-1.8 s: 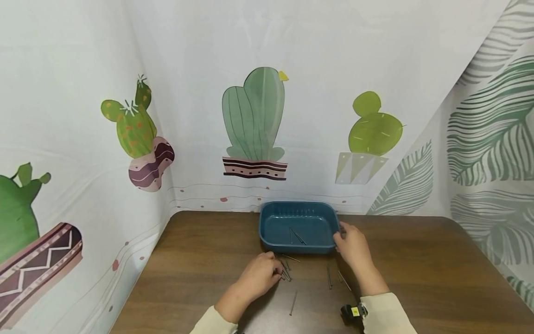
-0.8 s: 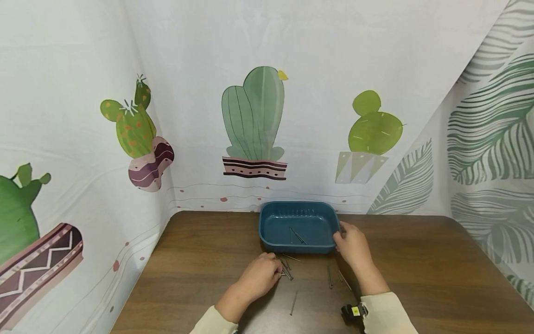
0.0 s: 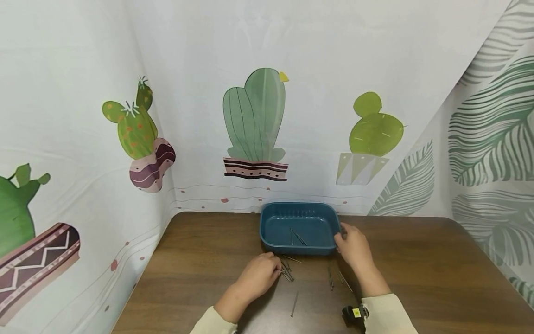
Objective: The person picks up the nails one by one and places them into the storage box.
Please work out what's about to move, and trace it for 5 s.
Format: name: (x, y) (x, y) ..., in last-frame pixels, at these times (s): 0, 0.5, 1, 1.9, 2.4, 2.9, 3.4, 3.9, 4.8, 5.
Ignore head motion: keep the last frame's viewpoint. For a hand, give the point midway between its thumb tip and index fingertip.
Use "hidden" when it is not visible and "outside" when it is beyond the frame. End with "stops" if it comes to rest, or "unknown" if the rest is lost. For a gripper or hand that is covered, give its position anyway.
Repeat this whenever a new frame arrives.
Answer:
metal nail: (282, 269) (282, 267) (282, 262) (280, 244) (279, 228) (276, 217) (278, 214) (284, 236) stops
left hand: (281, 273) (283, 269) (284, 265) (283, 244) (283, 226) (279, 217) (281, 213) (281, 207) (276, 209) (276, 210)

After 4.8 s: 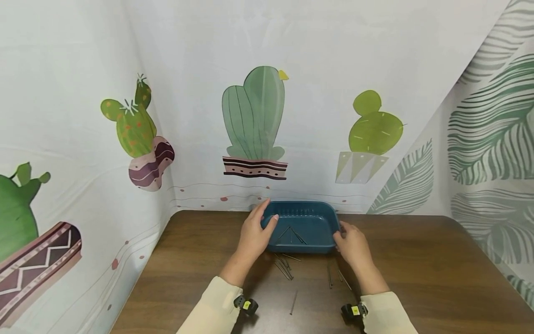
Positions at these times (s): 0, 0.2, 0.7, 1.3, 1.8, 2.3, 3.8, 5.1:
left hand: (276, 208) (276, 209) (274, 213) (279, 234) (284, 250) (288, 262) (283, 271) (285, 275)

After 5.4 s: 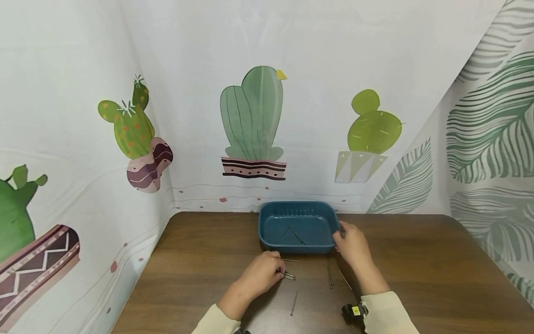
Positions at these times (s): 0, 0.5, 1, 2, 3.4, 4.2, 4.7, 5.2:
metal nail: (283, 269) (283, 269) (283, 268) (284, 262) (279, 225) (279, 213) (279, 211) (278, 233)
left hand: (285, 276) (285, 275) (285, 273) (288, 263) (283, 224) (283, 211) (284, 210) (283, 202)

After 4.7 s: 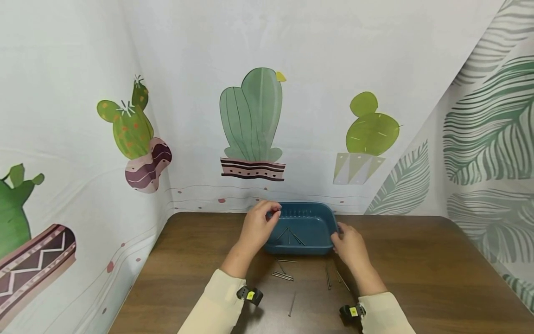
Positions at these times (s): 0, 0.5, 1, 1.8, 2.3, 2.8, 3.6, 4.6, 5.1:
metal nail: (278, 212) (276, 234) stops
metal nail: (285, 261) (285, 261) (285, 261) (285, 261) (285, 261) (285, 261) (287, 262) (282, 269) (282, 271)
left hand: (283, 211) (282, 203) (282, 206) (284, 223) (286, 241) (289, 258) (284, 269) (279, 272) (279, 273)

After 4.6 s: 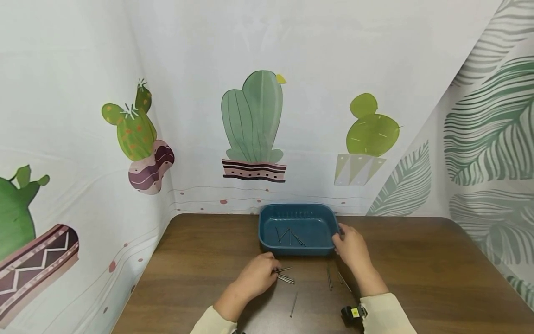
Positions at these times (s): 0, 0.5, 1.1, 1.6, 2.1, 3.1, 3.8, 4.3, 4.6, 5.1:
metal nail: (283, 269) (283, 271) (285, 274) (286, 274) (285, 274) (289, 265) (289, 254) (287, 243) (286, 236) (285, 223)
metal nail: hidden hidden (285, 277) (285, 277) (285, 278) (287, 306) stops
left hand: (280, 273) (280, 274) (279, 276) (278, 276) (279, 275) (283, 268) (284, 258) (282, 247) (280, 240) (279, 227)

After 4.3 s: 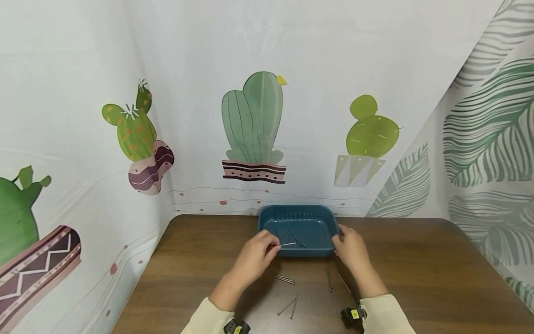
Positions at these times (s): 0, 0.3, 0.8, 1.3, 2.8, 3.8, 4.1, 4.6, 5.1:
metal nail: (287, 244) (286, 237) (285, 224) (282, 216) (295, 239) stops
left hand: (282, 248) (280, 241) (279, 228) (278, 221) (283, 216) (280, 229) (279, 236) (279, 248) (282, 258)

